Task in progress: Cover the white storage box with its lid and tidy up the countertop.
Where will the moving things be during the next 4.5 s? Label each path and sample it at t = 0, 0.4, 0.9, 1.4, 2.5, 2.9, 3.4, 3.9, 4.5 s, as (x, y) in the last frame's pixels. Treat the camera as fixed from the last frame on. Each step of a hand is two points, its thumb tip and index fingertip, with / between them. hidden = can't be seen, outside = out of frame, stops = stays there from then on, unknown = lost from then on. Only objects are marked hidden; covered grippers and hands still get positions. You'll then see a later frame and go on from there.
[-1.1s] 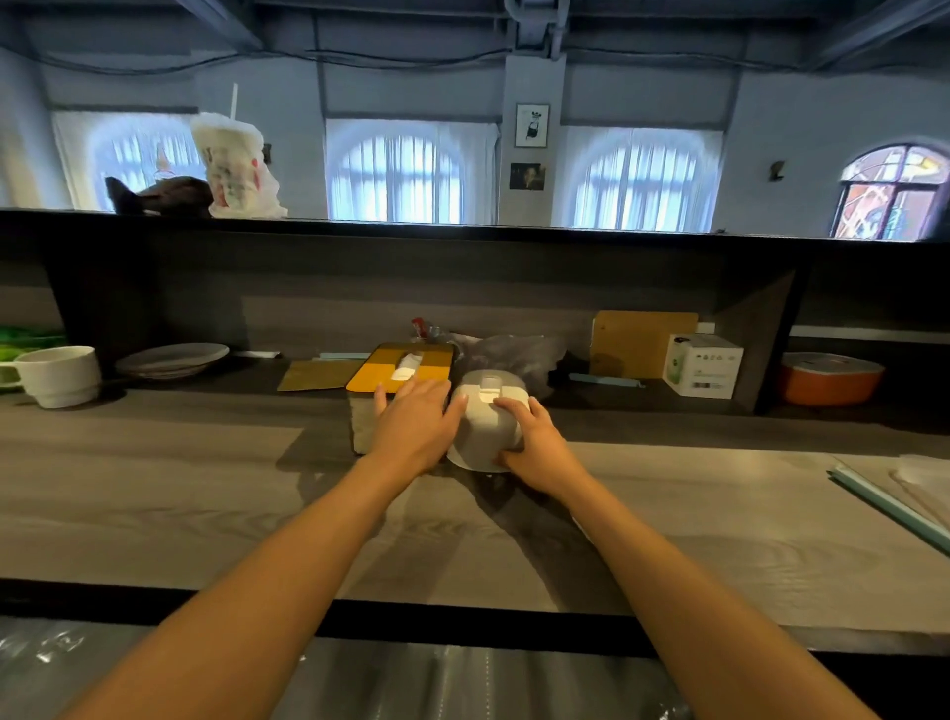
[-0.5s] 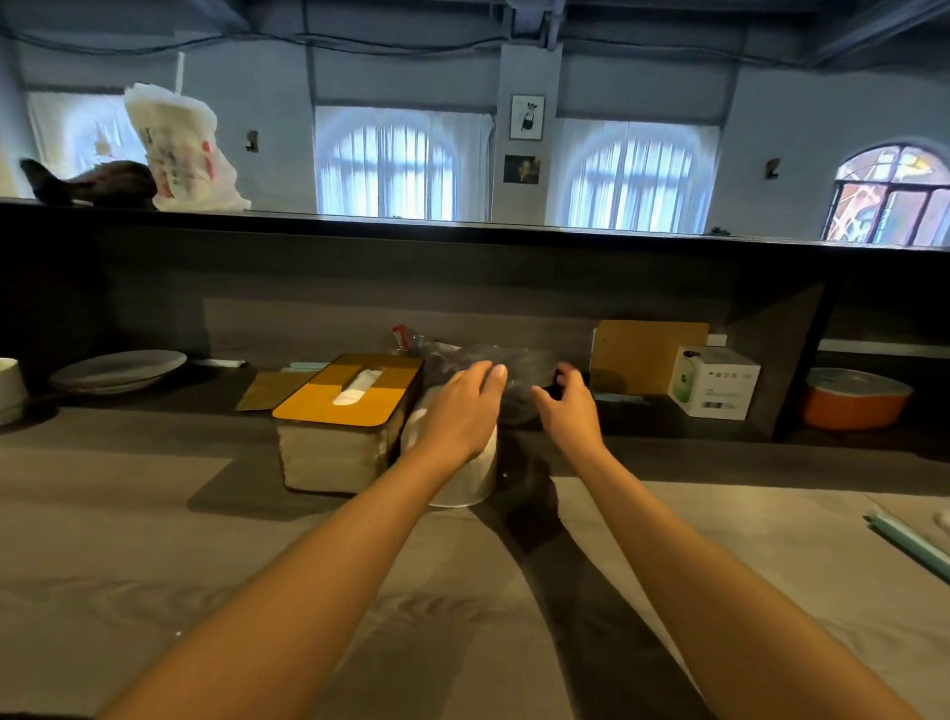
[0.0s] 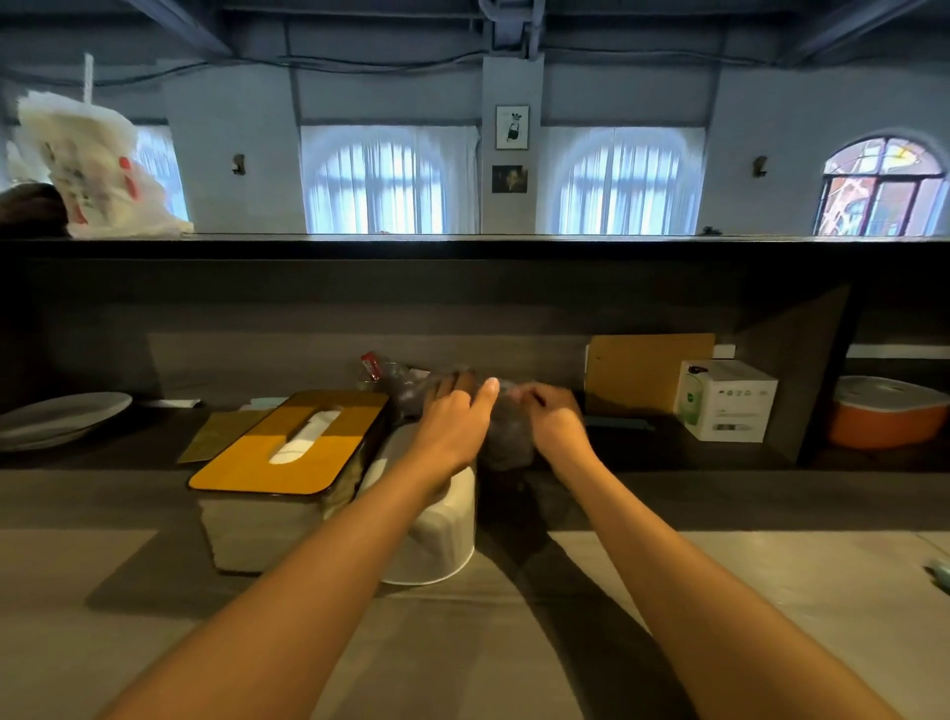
clear crumpled plastic bag: (506, 420) (676, 420) outside outside outside outside outside hidden hidden
light teal wrapped straw: (940, 574) (940, 574) (940, 574) hidden (915, 591) (926, 509) (639, 480) (209, 546) outside
left hand: (491, 377)/(473, 384) (672, 427)/(621, 332) (819, 425)/(790, 365) outside outside outside (712, 517)/(732, 520) outside unknown
right hand: (520, 391)/(509, 399) (685, 332)/(660, 343) outside/(879, 457) outside outside outside (881, 614)/(825, 546) outside unknown

